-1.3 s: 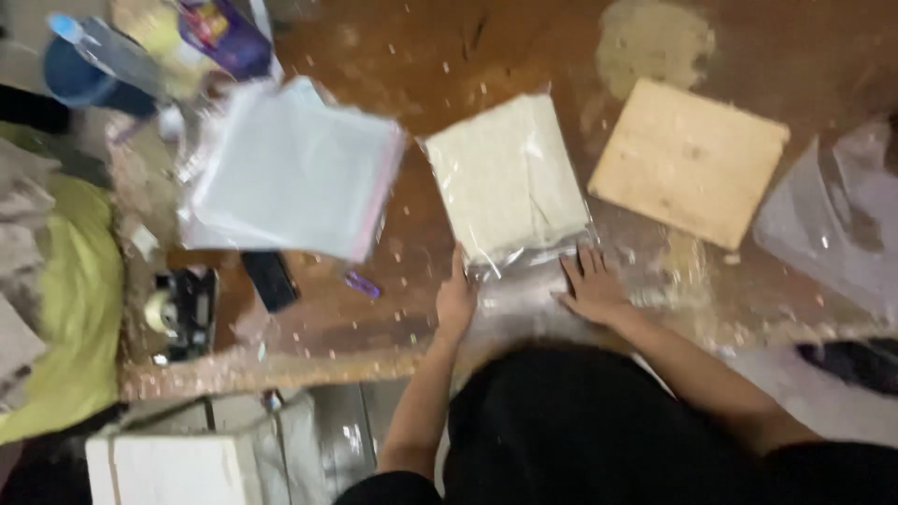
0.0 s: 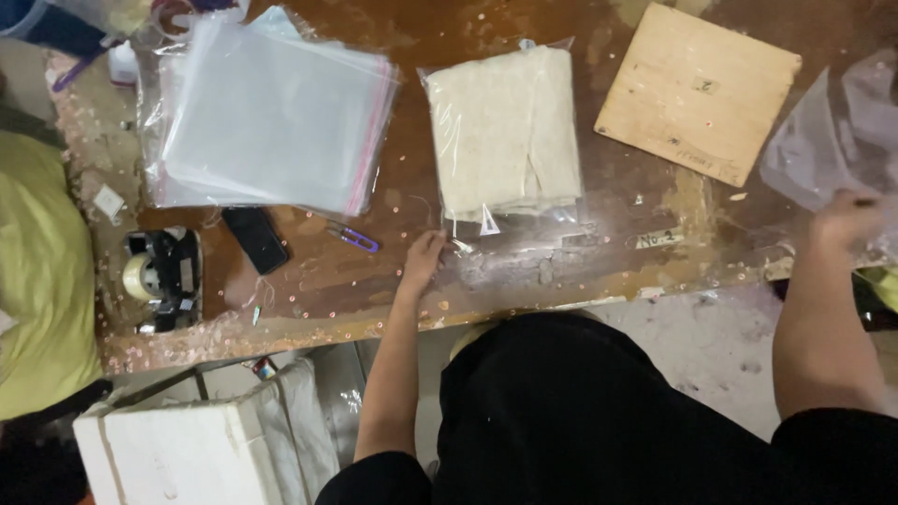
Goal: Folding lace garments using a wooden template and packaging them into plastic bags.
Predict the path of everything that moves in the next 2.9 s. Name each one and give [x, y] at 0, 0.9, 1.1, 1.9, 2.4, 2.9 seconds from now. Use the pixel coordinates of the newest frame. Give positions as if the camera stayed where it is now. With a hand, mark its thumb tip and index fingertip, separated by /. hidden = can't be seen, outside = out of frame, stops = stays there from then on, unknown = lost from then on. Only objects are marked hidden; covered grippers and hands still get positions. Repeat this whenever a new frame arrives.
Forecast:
folded cream garment in clear plastic bag: [505, 136] [509, 176] [510, 173] [525, 161] outside hidden
left hand: [442, 238]/[445, 243] [453, 235]/[447, 241] [459, 231]/[438, 231] [514, 196]/[511, 169] [445, 211]/[423, 185] [489, 233]/[477, 205]
right hand: [865, 199]/[861, 182] [582, 213]/[583, 221] [586, 214]/[589, 203] [530, 263]/[522, 256] outside [547, 215]/[545, 199]

